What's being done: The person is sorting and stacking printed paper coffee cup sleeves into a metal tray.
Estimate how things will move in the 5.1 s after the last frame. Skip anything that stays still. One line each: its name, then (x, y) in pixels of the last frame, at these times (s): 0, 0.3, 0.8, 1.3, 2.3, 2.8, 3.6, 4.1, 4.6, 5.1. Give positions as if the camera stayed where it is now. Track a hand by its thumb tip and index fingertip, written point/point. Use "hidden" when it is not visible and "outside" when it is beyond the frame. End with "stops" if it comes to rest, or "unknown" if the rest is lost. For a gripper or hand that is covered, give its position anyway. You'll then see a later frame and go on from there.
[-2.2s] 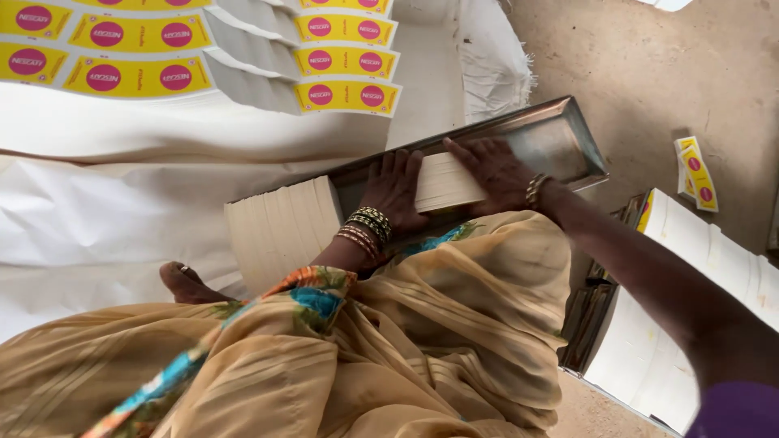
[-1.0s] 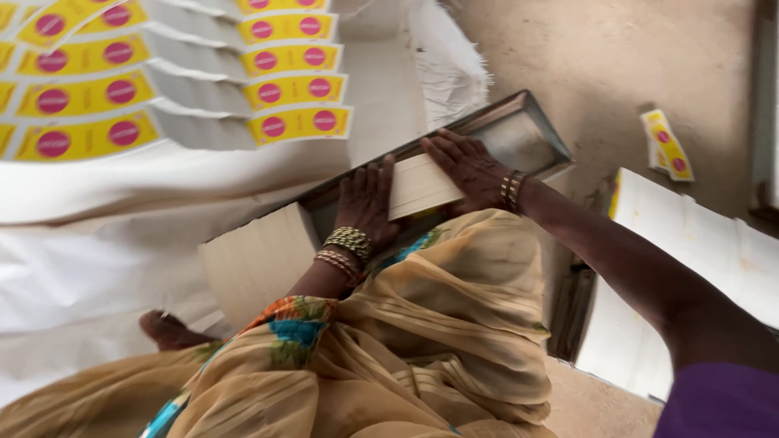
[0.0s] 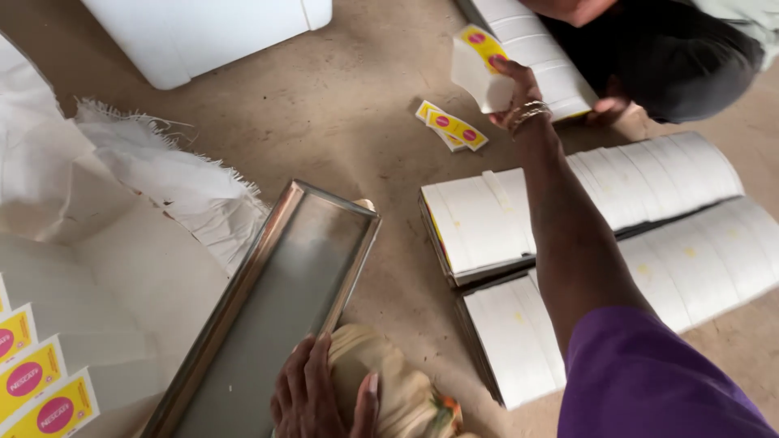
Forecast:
thick bundle of yellow cup sleeves: (483, 68) (475, 85) (464, 100) hidden hidden hidden hidden (460, 219) stops
left hand: (371, 377)/(321, 339) (364, 382)/(315, 340) (359, 369)/(316, 333) (358, 409)/(311, 366) outside outside outside outside outside outside
right hand: (498, 59)/(495, 68) (492, 75)/(492, 89) (474, 97)/(490, 98) (269, 234)/(299, 201) outside outside outside outside/(2, 195) outside outside/(2, 159)

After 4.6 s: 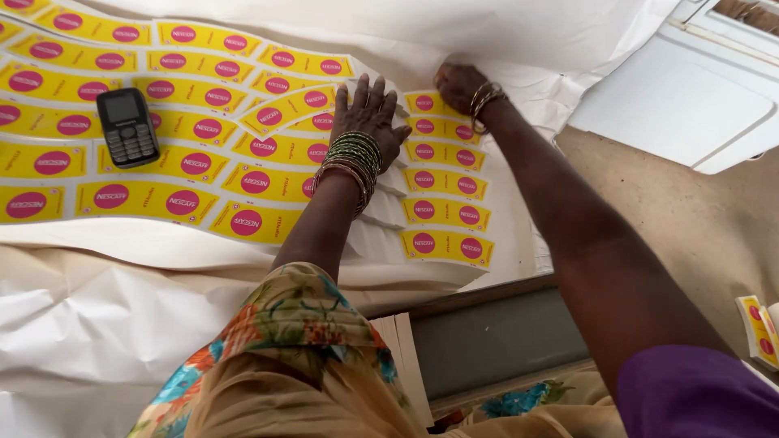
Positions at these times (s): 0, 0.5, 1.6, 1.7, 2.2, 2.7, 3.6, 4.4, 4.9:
small bundle of yellow cup sleeves: (438, 103) (441, 101) (453, 404) (402, 418) (372, 407) (380, 399) (437, 327) (443, 373) hidden
left hand: (407, 127)/(392, 88) (406, 128)/(394, 91) (445, 384)/(411, 318) (392, 377)/(381, 348) (340, 362)/(326, 345) (344, 372)/(337, 355) (357, 342)/(330, 305) (396, 230)/(390, 207) (410, 132)/(386, 89)
right hand: (439, 77)/(439, 82) (405, 77)/(432, 91) (419, 316)/(426, 302) (387, 345)/(397, 334) (391, 374)/(373, 341) (393, 365)/(384, 333) (439, 331)/(455, 316) (495, 177)/(504, 179) (422, 89)/(440, 107)

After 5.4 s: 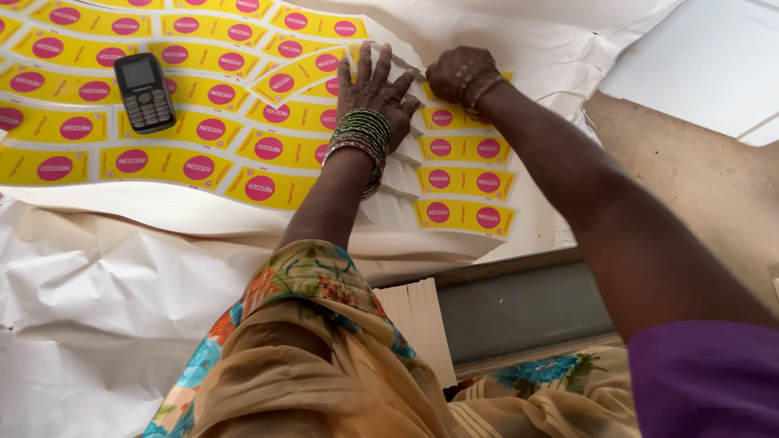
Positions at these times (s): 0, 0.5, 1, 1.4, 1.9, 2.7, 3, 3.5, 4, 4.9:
small bundle of yellow cup sleeves: (463, 89) (459, 84) (464, 75) (466, 73) (585, 18) (400, 357) (394, 350) (397, 355) (502, 307) (459, 310)
left hand: (417, 99)/(410, 65) (412, 101)/(408, 66) (413, 101)/(406, 65) (413, 98)/(405, 65) (405, 100)/(400, 71) (368, 364)/(360, 342) (365, 357)/(364, 332) (368, 362)/(363, 345) (393, 360)/(366, 324) (387, 360)/(375, 334)
right hand: (429, 63)/(446, 76) (446, 63)/(454, 74) (435, 51)/(451, 61) (459, 43)/(463, 55) (604, 12)/outside (402, 365)/(407, 334) (419, 365)/(402, 335) (421, 364)/(413, 331) (499, 339)/(519, 320) (493, 294)/(518, 276)

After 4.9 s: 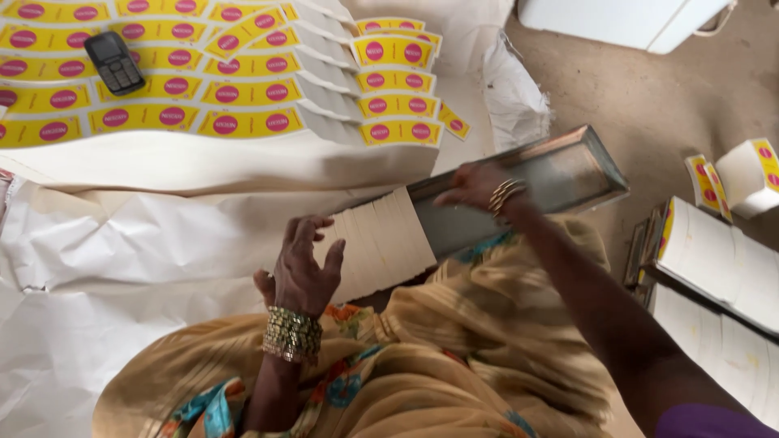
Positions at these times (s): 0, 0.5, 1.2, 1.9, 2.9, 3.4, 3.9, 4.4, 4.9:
small bundle of yellow cup sleeves: (393, 51) (393, 51) (393, 51) (397, 76) (403, 74) (526, 162) (360, 270) (368, 268) (368, 262)
left hand: (343, 245)/(329, 222) (354, 194)/(349, 183) (353, 81)/(330, 55) (352, 84)/(327, 57) (359, 82)/(351, 55) (373, 85)/(357, 53) (360, 269)/(346, 250) (354, 271)/(346, 250) (343, 277)/(336, 255)
right hand: (439, 205)/(460, 190) (378, 41)/(400, 50) (371, 65)/(400, 77) (359, 67)/(392, 72) (392, 59)/(404, 69) (539, 132)/(540, 118) (353, 257)/(359, 236) (372, 266)/(365, 229) (388, 261)/(377, 228)

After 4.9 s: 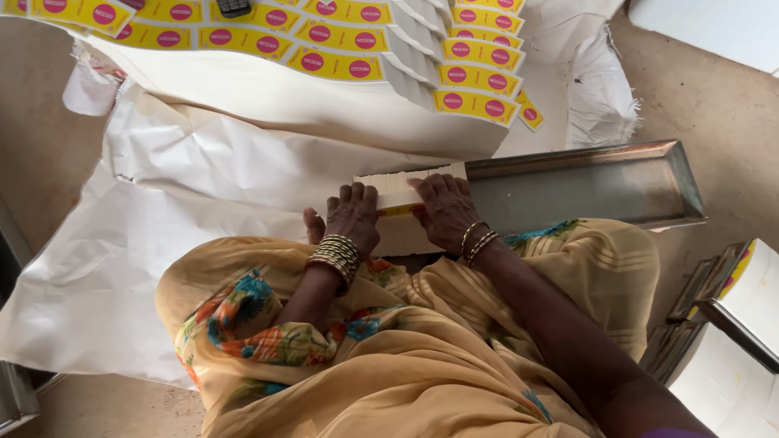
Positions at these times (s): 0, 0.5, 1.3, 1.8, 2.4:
small bundle of yellow cup sleeves: (398, 201) (416, 195) (474, 199) (474, 205) (483, 207)
left hand: (373, 220)/(371, 198) (410, 201)/(400, 174) (387, 189)/(378, 174) (386, 193)/(376, 181) (416, 119)/(411, 106)
right hand: (418, 214)/(414, 179) (433, 210)/(439, 184) (466, 201)/(487, 185) (459, 192)/(455, 166) (513, 78)/(517, 74)

